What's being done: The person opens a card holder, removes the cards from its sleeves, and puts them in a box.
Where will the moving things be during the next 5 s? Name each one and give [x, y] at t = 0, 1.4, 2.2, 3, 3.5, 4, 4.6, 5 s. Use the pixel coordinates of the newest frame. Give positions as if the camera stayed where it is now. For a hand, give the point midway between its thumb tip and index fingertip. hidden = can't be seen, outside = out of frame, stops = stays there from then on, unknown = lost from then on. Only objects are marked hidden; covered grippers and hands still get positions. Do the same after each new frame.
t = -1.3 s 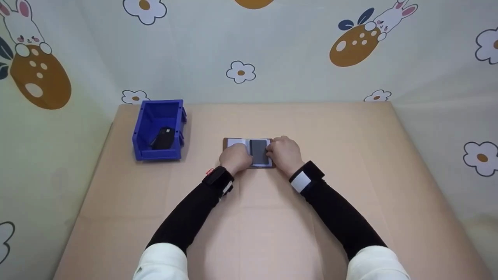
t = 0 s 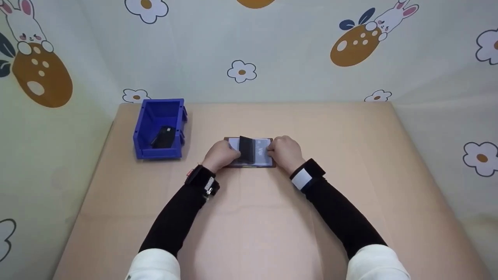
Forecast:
plain black card: [247, 150] [217, 120] [162, 114] [165, 135] stops
left hand: [229, 157] [201, 133] [150, 127] [146, 136] [148, 132] [187, 132] [220, 150] [222, 156]

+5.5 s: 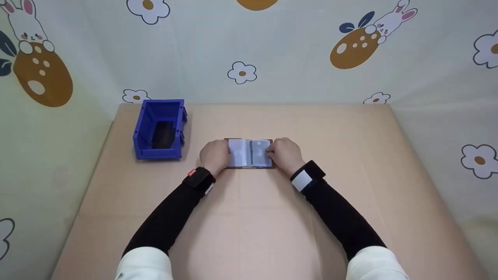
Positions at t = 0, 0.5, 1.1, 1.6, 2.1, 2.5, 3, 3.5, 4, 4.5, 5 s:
left hand: [223, 157] [222, 157] [223, 157] [222, 157] [222, 158] [223, 158] [222, 158] [235, 156] [247, 160] stops
right hand: [264, 155] [264, 151] [263, 151] [258, 153] stops

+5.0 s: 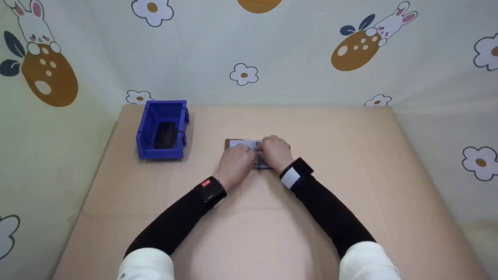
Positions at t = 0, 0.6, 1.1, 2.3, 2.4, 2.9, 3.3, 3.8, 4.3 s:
left hand: [248, 160] [235, 163] [224, 164] stops
right hand: [256, 155] [255, 156] [255, 155] [255, 156] [255, 156] [260, 148] [266, 150] stops

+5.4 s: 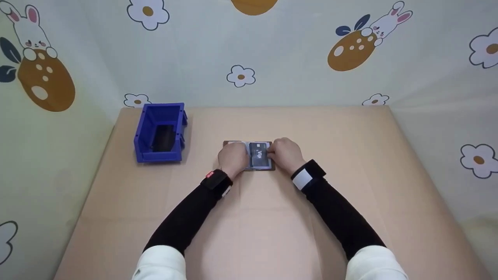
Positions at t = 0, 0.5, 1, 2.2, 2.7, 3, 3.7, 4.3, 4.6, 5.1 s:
black VIP card: [259, 155] [259, 155] [259, 154] [259, 154] [255, 153] [253, 152] [245, 146] [221, 129] [204, 125] [178, 120]
left hand: [240, 159] [243, 162] [245, 162] [244, 162] [238, 161] [236, 161] [227, 155] [202, 142] [184, 136] [160, 132]

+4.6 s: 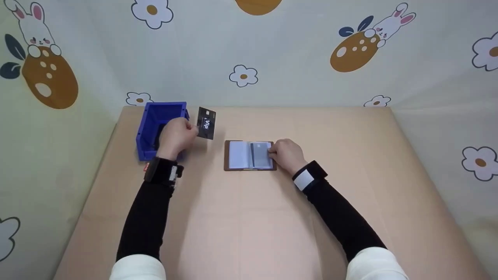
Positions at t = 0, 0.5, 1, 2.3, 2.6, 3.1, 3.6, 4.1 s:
black VIP card: [206, 124] [181, 119] [166, 122] hidden hidden [166, 137] stops
left hand: [186, 134] [163, 131] [148, 135] [168, 133] [191, 137] [216, 153] [225, 162] [224, 164]

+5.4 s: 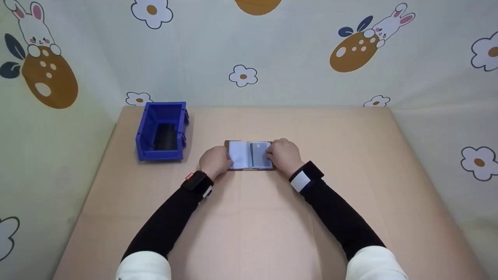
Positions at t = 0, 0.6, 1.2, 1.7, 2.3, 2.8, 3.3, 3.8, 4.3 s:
left hand: [223, 165] [224, 166] [225, 166] [236, 159] [249, 165] [250, 164] [249, 163] [241, 164] [228, 164]

